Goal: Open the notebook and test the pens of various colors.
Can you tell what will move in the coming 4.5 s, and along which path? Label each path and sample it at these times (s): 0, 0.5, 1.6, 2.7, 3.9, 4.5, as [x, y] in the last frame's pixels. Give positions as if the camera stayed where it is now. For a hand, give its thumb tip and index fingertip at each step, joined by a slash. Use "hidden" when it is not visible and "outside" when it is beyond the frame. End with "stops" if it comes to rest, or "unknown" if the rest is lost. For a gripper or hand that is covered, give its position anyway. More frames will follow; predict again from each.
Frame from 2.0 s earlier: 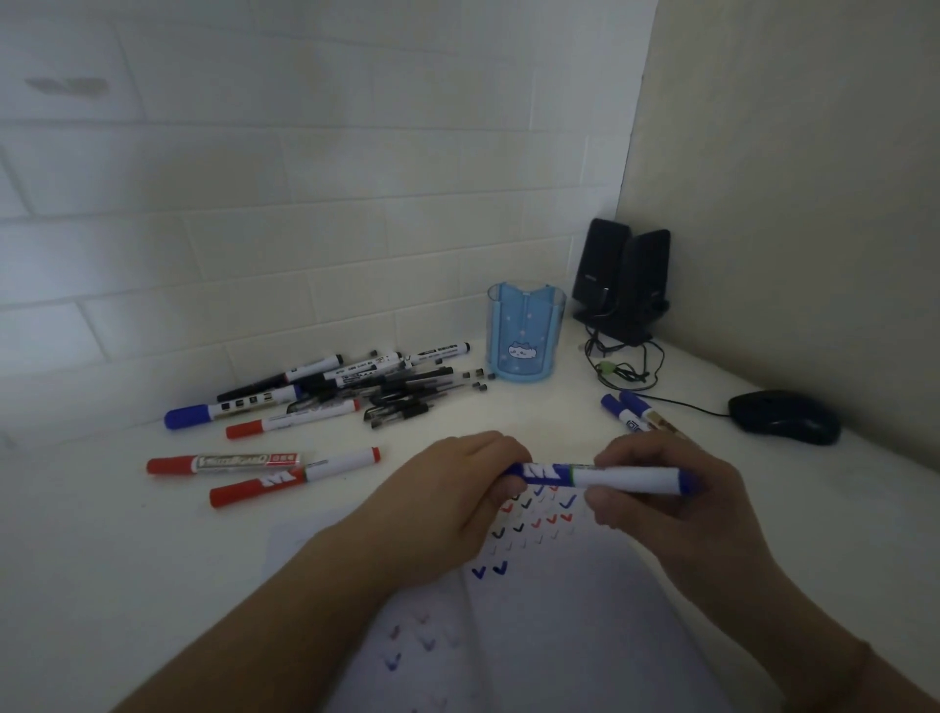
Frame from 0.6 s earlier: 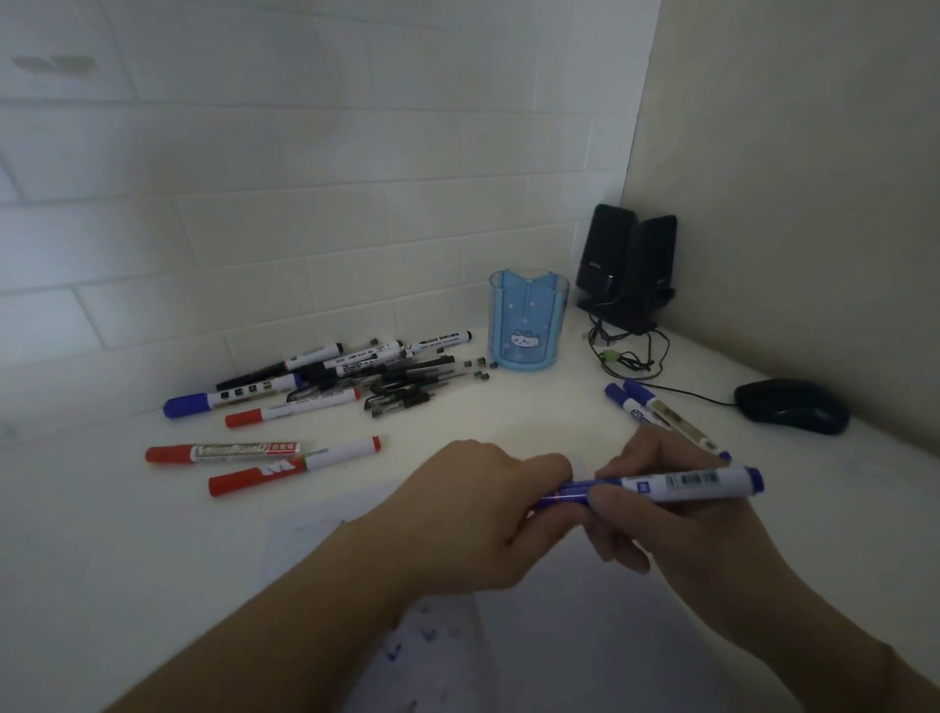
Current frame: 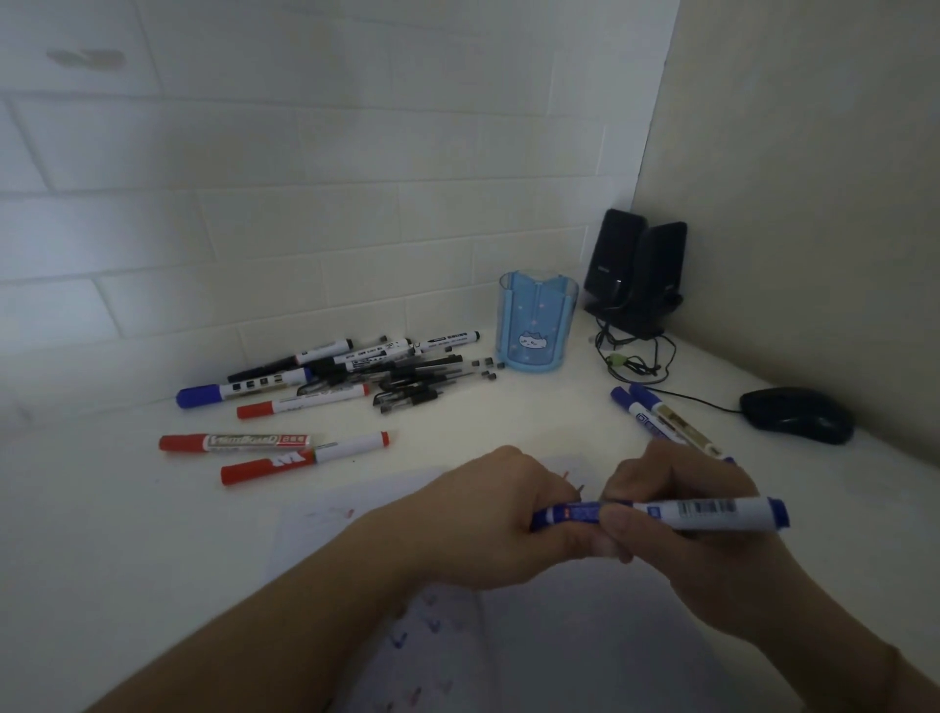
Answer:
blue marker with blue and white barrel: [646, 515] [664, 500] [658, 475] [625, 483] outside hidden
left hand: [614, 540]/[564, 551] [515, 457]/[531, 429] [529, 471]/[539, 451] [548, 471]/[563, 455] outside [647, 514]/[630, 462]
right hand: [616, 517]/[620, 510] [548, 505]/[581, 519] [601, 466]/[587, 466] [589, 467]/[576, 471] outside outside

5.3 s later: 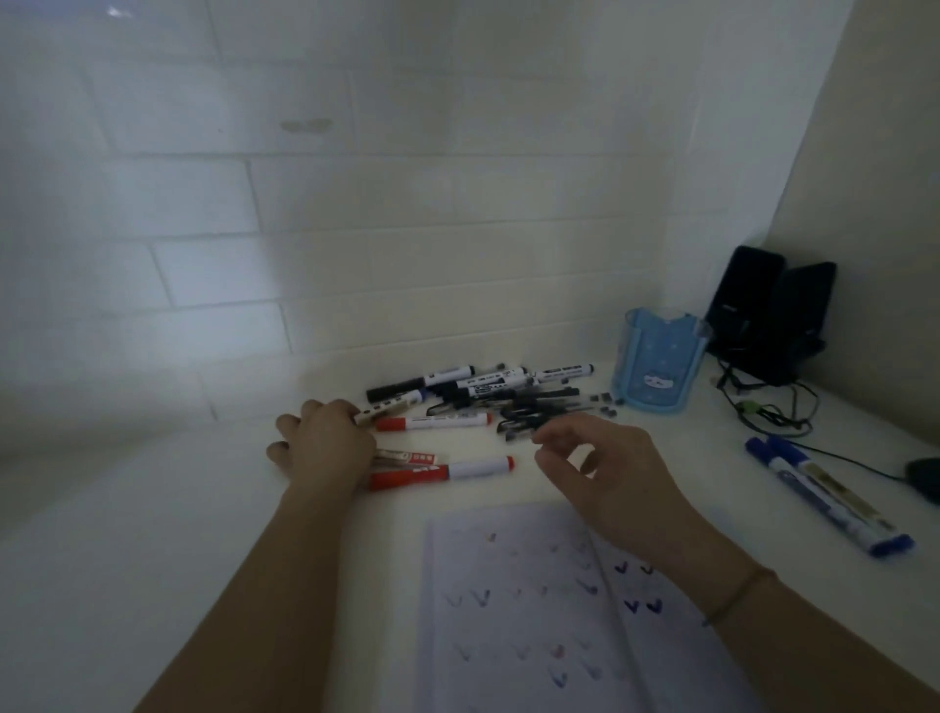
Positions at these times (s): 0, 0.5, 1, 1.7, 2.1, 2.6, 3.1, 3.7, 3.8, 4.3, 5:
blue-capped marker with gold label: [379, 409] [745, 519] [823, 602] [781, 572] [821, 561] [796, 571] [753, 540] [743, 535] [742, 537] [736, 535] [731, 541]
left hand: [348, 430]/[354, 412] [739, 550]/[704, 536] [761, 611]/[748, 585] [625, 518]/[635, 506] [641, 532]/[638, 515] [636, 554]/[650, 519] [644, 540]/[657, 515] [661, 518]/[671, 507] [662, 519]/[669, 505] [662, 522]/[676, 509] [670, 532]/[673, 526]
right hand: [538, 452]/[529, 442] [715, 521]/[688, 508] [755, 598]/[792, 598] [686, 566]/[724, 588] [722, 554]/[746, 558] [725, 553]/[755, 587] [800, 536]/[748, 529] [809, 535]/[732, 514] [803, 536]/[728, 518] [801, 530]/[724, 519] [797, 531]/[718, 528]

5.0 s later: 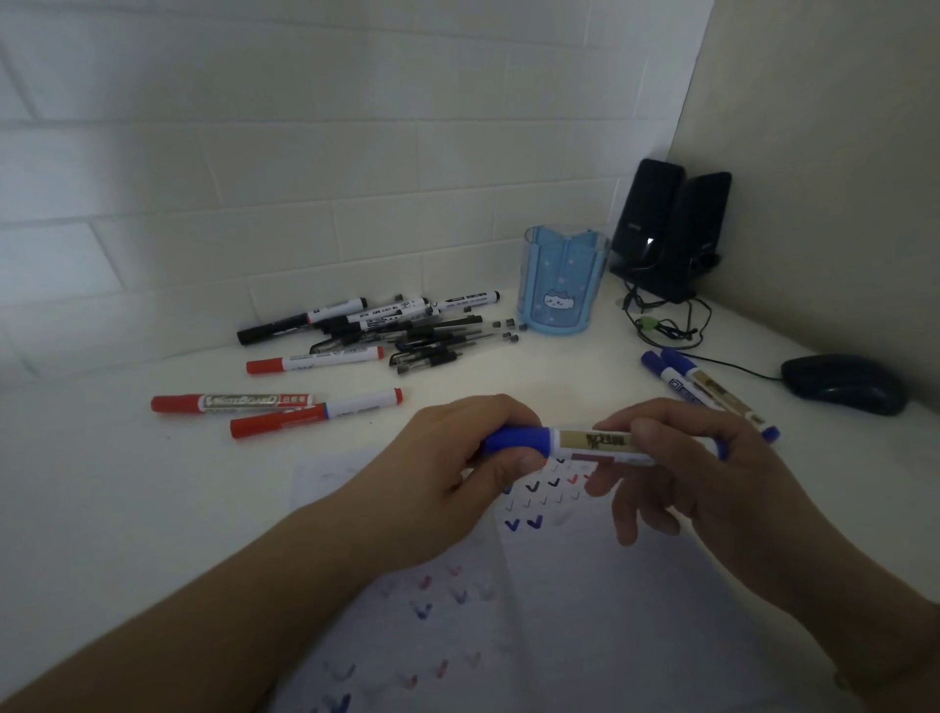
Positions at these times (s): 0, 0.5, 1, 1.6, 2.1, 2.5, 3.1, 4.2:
blue-capped marker with gold label: [602, 445] [603, 447] [573, 440] hidden outside hidden hidden hidden
red marker with red and white barrel: [319, 413] [319, 413] [319, 413] hidden hidden hidden [342, 399] [648, 467]
left hand: [541, 443]/[548, 437] [532, 434]/[541, 441] [542, 425]/[541, 418] outside outside outside [361, 395]/[347, 351] [591, 478]/[586, 471]
right hand: [651, 421]/[588, 432] [631, 419]/[579, 440] [702, 407]/[692, 394] unknown

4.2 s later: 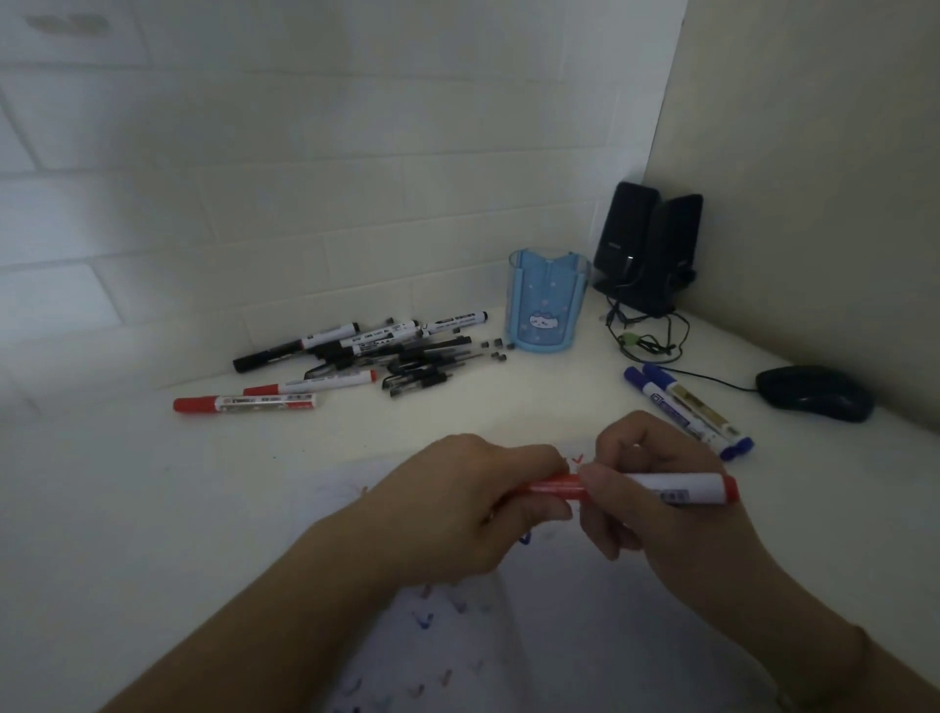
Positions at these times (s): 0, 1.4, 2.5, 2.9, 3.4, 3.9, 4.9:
red marker with red and white barrel: [617, 488] [671, 469] [625, 462] [609, 440] outside [779, 430] [760, 431]
red whiteboard marker with printed label: [245, 403] [245, 403] [245, 403] [245, 403] [245, 403] [245, 403] [260, 301]
left hand: [573, 496]/[568, 488] [521, 480]/[522, 448] [537, 463]/[558, 438] [548, 466]/[558, 445] [659, 567]/[636, 456] [318, 408]/[317, 365] [256, 321]/[263, 339]
right hand: [581, 485]/[604, 485] [580, 469]/[620, 487] [617, 462]/[590, 450] [639, 422]/[631, 417] outside [804, 454]/[812, 440] [477, 662]/[435, 613]

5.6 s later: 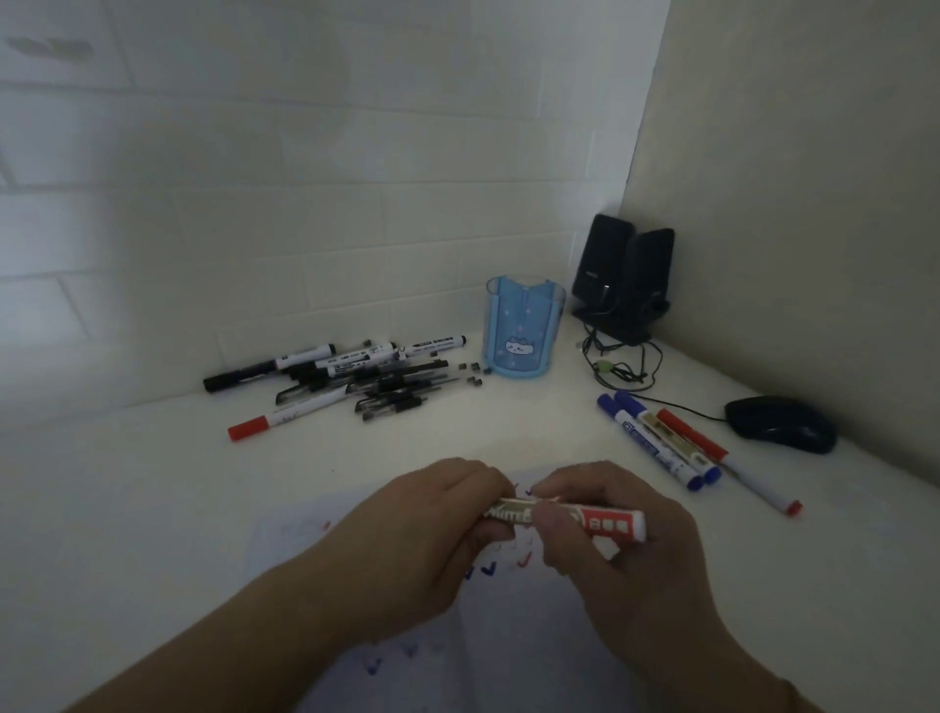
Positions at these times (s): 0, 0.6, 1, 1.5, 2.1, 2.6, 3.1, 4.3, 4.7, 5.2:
red whiteboard marker with printed label: [551, 516] [655, 478] [617, 514] [627, 499] [560, 505] [538, 515] [514, 500] [608, 461] stops
slim white marker with red cap: [291, 412] [291, 412] [291, 412] [291, 412] [291, 412] [291, 412] [291, 412] [548, 525] [566, 542] [671, 435]
left hand: [516, 512]/[513, 510] [456, 480]/[484, 466] [493, 522]/[499, 479] [494, 529]/[503, 475] [491, 522]/[496, 493] [493, 523]/[500, 499] [479, 498]/[484, 449] [483, 503]/[497, 515] [519, 546]/[516, 540] [467, 505]/[479, 475]
right hand: [534, 516]/[531, 509] [649, 450]/[644, 463] [575, 486]/[599, 522] [586, 469]/[612, 500] [576, 495]/[562, 493] [543, 497]/[536, 505] [555, 529]/[552, 501] [535, 541]/[542, 521] [545, 551]/[557, 533] [658, 449]/[659, 440]

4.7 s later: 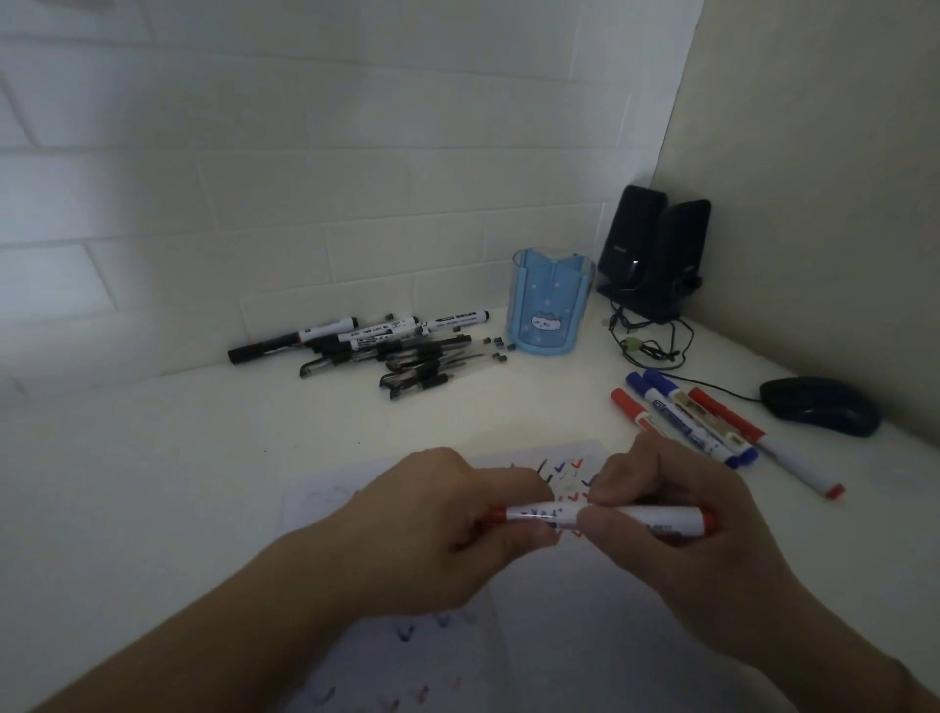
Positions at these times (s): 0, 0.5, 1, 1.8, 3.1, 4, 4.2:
slim white marker with red cap: [602, 519] [728, 412] [683, 477] [681, 449] [610, 474] [569, 467] [640, 411]
left hand: [558, 521]/[552, 515] [502, 479]/[512, 449] [480, 460]/[510, 463] [492, 460]/[520, 434] [519, 478]/[531, 469] [511, 465]/[507, 433] [413, 395]/[401, 363]
right hand: [593, 526]/[600, 508] [711, 424]/[709, 415] [635, 472]/[641, 488] [645, 455]/[641, 455] [635, 468]/[587, 461] [603, 489]/[600, 459] [653, 438]/[671, 438]

